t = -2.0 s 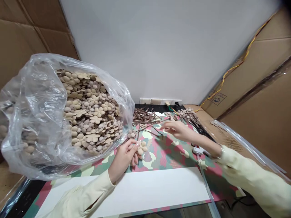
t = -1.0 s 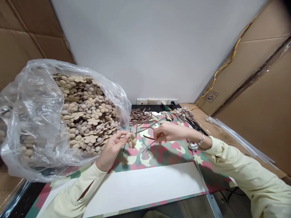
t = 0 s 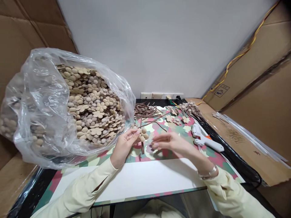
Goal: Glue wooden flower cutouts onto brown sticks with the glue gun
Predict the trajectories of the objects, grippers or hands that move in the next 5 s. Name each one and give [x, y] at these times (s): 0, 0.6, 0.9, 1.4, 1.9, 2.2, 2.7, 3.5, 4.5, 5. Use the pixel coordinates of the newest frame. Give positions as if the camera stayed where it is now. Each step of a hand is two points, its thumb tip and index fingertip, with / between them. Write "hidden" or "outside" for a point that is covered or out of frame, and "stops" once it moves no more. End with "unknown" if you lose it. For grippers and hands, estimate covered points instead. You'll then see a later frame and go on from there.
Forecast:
tan wooden flower cutout: [143, 134] [144, 134] [145, 135] [147, 137] [141, 134] [146, 139] [148, 141] [149, 144] [147, 141] [146, 141]
thin brown stick: [140, 151] [143, 147] [148, 151] [151, 151] [156, 147] [157, 149] [155, 148] [156, 150] [155, 142] [154, 142]
thin brown stick: [143, 148] [145, 147] [149, 151] [153, 151] [157, 146] [157, 147] [156, 146] [157, 148] [157, 139] [157, 137]
left hand: [141, 132]/[143, 132] [141, 132]/[143, 131] [142, 132]/[144, 132] [145, 134]/[146, 132] [140, 131]/[141, 132] [146, 136]/[147, 135] [147, 140]/[149, 137] [149, 140]/[149, 140] [149, 138]/[147, 137] [148, 137]/[146, 138]
right hand: [154, 143]/[151, 141] [145, 145]/[141, 147] [146, 146]/[145, 151] [148, 145]/[148, 149] [156, 148]/[157, 153] [157, 149]/[157, 153] [154, 148]/[156, 153] [154, 148]/[154, 154] [156, 142]/[158, 151] [156, 144]/[156, 148]

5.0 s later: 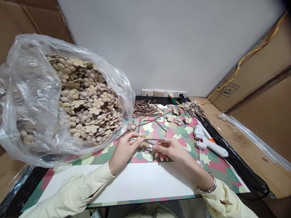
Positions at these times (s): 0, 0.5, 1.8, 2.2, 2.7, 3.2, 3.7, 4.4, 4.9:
tan wooden flower cutout: [144, 142] [148, 148] [150, 147] [150, 147] [149, 147] [152, 138] [149, 144] [148, 144] [147, 142]
small mauve flower cutout: [149, 148] [151, 147] [152, 144] [151, 144] [151, 144] [152, 137] [148, 142] stops
thin brown stick: [152, 144] hidden [153, 156] [157, 155] [158, 152] [156, 154] [155, 156] [151, 158] [151, 156]
thin brown stick: [155, 140] hidden [160, 154] [159, 152] [159, 148] [159, 151] [159, 155] [156, 158] [154, 152]
left hand: [145, 138]/[143, 139] [149, 145]/[149, 143] [148, 144]/[152, 150] [149, 145]/[151, 146] [149, 144]/[151, 144] [147, 139]/[150, 140] [147, 140]/[150, 142] [148, 142]/[147, 137] [146, 140]/[146, 136]
right hand: [154, 147]/[154, 150] [153, 147]/[150, 148] [155, 147]/[152, 151] [155, 146]/[155, 144] [154, 152]/[156, 143] [158, 143]/[154, 141] [159, 140]/[154, 143] [152, 153]/[150, 145] [152, 158]/[152, 149]

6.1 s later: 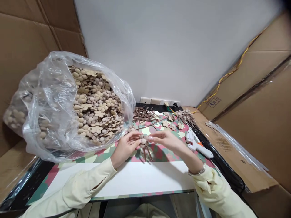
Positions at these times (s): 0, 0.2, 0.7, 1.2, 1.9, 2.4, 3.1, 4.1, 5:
white hot glue gun: [196, 146] [196, 146] [196, 146] [196, 146] [196, 146] [196, 146] [196, 146] [216, 137] [166, 152]
tan wooden flower cutout: [144, 141] [143, 143] [179, 122] [184, 110] [181, 114] hidden hidden hidden hidden
small mauve flower cutout: [144, 141] [143, 143] [178, 122] [184, 110] hidden hidden hidden hidden hidden
thin brown stick: [145, 154] [145, 154] [178, 133] hidden hidden hidden hidden hidden hidden
thin brown stick: [150, 154] [149, 154] [183, 135] hidden hidden hidden hidden hidden hidden
tan wooden flower cutout: hidden hidden hidden hidden hidden [117, 114] [141, 131] [141, 137] [142, 138]
thin brown stick: hidden hidden hidden [125, 139] [125, 139] hidden hidden [133, 151] [135, 152]
left hand: [143, 140]/[143, 135] [143, 142]/[143, 135] [141, 137]/[139, 131] [125, 123]/[126, 122] [118, 120]/[117, 118] [140, 139]/[141, 145] [137, 135]/[140, 129] [139, 136]/[138, 138] [142, 137]/[140, 141]
right hand: [151, 138]/[149, 142] [145, 142]/[146, 146] [182, 123]/[177, 123] [185, 109]/[186, 109] [191, 92]/[192, 89] [120, 118]/[117, 116] [141, 128]/[141, 130] [206, 141]/[202, 142] [161, 157]/[161, 171]

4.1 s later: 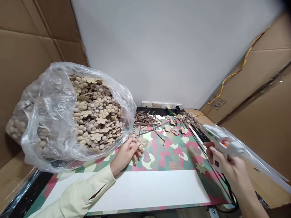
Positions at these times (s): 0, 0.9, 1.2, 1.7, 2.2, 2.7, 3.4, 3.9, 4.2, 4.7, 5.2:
white hot glue gun: [223, 144] [167, 161] [168, 161] [168, 161] stops
right hand: [211, 148]/[207, 149] [163, 167]/[163, 183] [163, 167]/[163, 183] [163, 169]/[166, 190] [164, 169]/[166, 190] [165, 172]/[167, 188] [166, 173]/[168, 189] [166, 172]/[168, 189] [165, 170]/[167, 186] [166, 170]/[171, 191] [165, 172]/[170, 190]

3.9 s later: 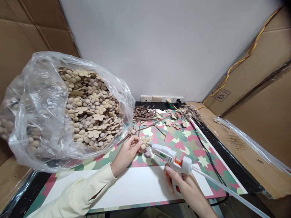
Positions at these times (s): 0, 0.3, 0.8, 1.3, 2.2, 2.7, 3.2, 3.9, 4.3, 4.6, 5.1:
white hot glue gun: [173, 159] [172, 159] [172, 159] [171, 160] [206, 158] [202, 146] [207, 148] stops
tan wooden flower cutout: [145, 142] [145, 143] [144, 142] [144, 141] [146, 141] [141, 141] [141, 141] [152, 161] [155, 159] [155, 158] [159, 157]
bent brown stick: [161, 131] [161, 131] [161, 131] [161, 131] [161, 131] [161, 131] [160, 129] [152, 153] [154, 150] [153, 149] [153, 160]
left hand: [144, 142]/[142, 144] [143, 142]/[143, 144] [144, 141]/[143, 144] [143, 141]/[142, 143] [142, 140]/[143, 142] [140, 139]/[137, 144] [139, 139]/[137, 143] [152, 157]/[152, 159] [155, 155]/[153, 159] [154, 154]/[153, 157] [157, 151]/[155, 155]
right hand: [167, 167]/[170, 185] [166, 166]/[169, 182] [167, 166]/[173, 187] [166, 168]/[172, 186] [194, 162]/[195, 170] [208, 152]/[204, 144] [160, 127]/[157, 130] [157, 156]/[158, 158] [155, 149]/[154, 148] [154, 143]/[154, 149] [154, 143]/[152, 145]

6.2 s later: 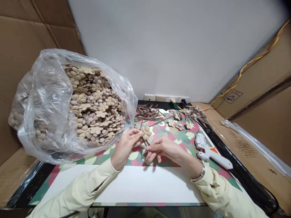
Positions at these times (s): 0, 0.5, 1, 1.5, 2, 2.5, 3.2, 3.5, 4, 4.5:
tan wooden flower cutout: [145, 133] [143, 140] [144, 143] [143, 144] [143, 149] [143, 149] [143, 149] [143, 149] [142, 151] [146, 152]
thin brown stick: [146, 144] [154, 146] [155, 149] [156, 147] [154, 151] [151, 153] [151, 153] [151, 155] [150, 159] [152, 161]
bent brown stick: [148, 143] [153, 143] [154, 146] [155, 144] [154, 147] [151, 150] [151, 150] [151, 151] [151, 153] [153, 159]
left hand: [142, 133]/[141, 134] [142, 140]/[145, 133] [143, 138]/[142, 139] [142, 139]/[145, 139] [146, 141]/[144, 143] [146, 141]/[149, 141] [148, 144]/[149, 141] [147, 144]/[147, 142] [149, 146]/[148, 144] [150, 146]/[149, 144]
right hand: [148, 148]/[147, 155] [162, 153]/[163, 159] [162, 156]/[165, 162] [164, 155]/[167, 162] [164, 158]/[164, 162] [159, 161]/[162, 166] [158, 160]/[161, 165] [159, 161]/[162, 167] [159, 156]/[160, 161] [150, 150]/[150, 154]

